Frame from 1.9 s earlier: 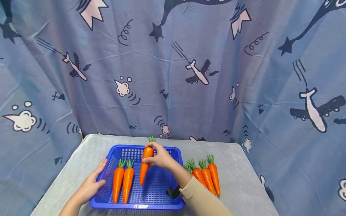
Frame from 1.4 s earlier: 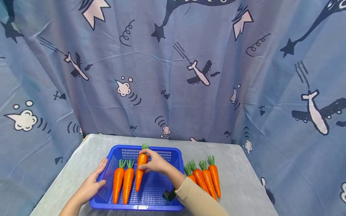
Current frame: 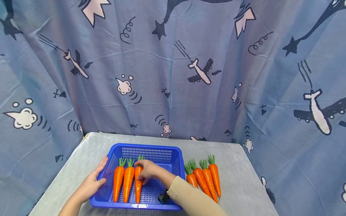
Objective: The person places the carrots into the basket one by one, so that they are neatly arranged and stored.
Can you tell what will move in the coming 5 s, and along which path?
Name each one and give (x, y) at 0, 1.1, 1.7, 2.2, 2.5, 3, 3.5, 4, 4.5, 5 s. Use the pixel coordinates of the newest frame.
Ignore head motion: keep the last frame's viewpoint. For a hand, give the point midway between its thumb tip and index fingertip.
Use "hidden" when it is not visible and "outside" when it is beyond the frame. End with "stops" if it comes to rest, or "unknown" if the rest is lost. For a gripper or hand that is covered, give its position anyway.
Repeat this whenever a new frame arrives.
right hand: (142, 173) (144, 167) (158, 162) (186, 158) (198, 160) (220, 163) (219, 167) (220, 168) (226, 163) (220, 160)

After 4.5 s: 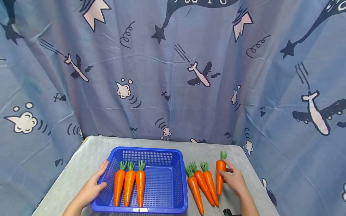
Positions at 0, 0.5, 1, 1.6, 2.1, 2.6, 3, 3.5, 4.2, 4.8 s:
orange carrot with green top: (221, 173) (213, 172) (207, 168) (188, 161) (172, 158) (158, 160) (151, 167) (149, 178) (149, 183) (150, 184)
right hand: (227, 165) (221, 162) (213, 157) (194, 150) (177, 148) (163, 151) (154, 159) (152, 170) (152, 177) (153, 174)

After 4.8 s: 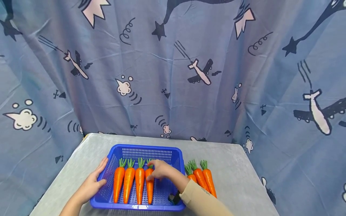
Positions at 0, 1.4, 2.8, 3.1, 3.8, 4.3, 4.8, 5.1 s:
orange carrot with green top: (209, 180) (209, 180) (211, 180) (216, 179) (200, 164) (176, 160) (161, 164) (158, 169)
right hand: (153, 172) (203, 160) (215, 172) (221, 168) (207, 154) (184, 151) (166, 155) (163, 162)

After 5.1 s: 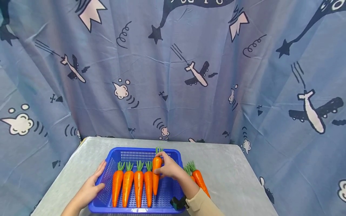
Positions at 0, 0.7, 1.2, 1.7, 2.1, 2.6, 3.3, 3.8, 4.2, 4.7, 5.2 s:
orange carrot with green top: (157, 172) (157, 186) stops
orange carrot with green top: (200, 181) (200, 181) (200, 181) (200, 181) (200, 181) (200, 181) (201, 182) (201, 181) (203, 178) (201, 166) (191, 162)
right hand: (161, 164) (162, 177) (163, 170) (174, 153) (190, 152) (207, 167) (205, 176) (204, 175) (209, 169) (208, 158) (198, 153)

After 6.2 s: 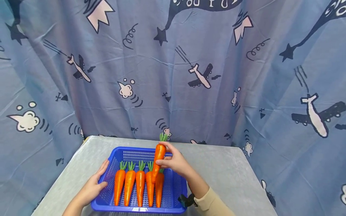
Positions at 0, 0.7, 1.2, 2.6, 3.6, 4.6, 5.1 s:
orange carrot with green top: (158, 159) (138, 172) (135, 179) stops
orange carrot with green top: (197, 189) (197, 189) (197, 189) (197, 189) (199, 186) (203, 169) (192, 165)
right hand: (163, 151) (142, 165) (140, 172) (204, 166) (199, 176) (208, 159) (197, 156)

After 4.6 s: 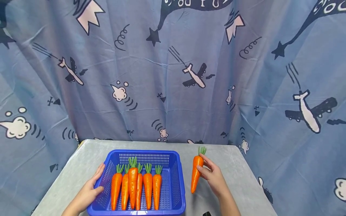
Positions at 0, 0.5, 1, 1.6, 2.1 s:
orange carrot with green top: (197, 170) (185, 166) (166, 166) (149, 173) (143, 181)
right hand: (204, 159) (193, 156) (172, 156) (153, 164) (146, 172)

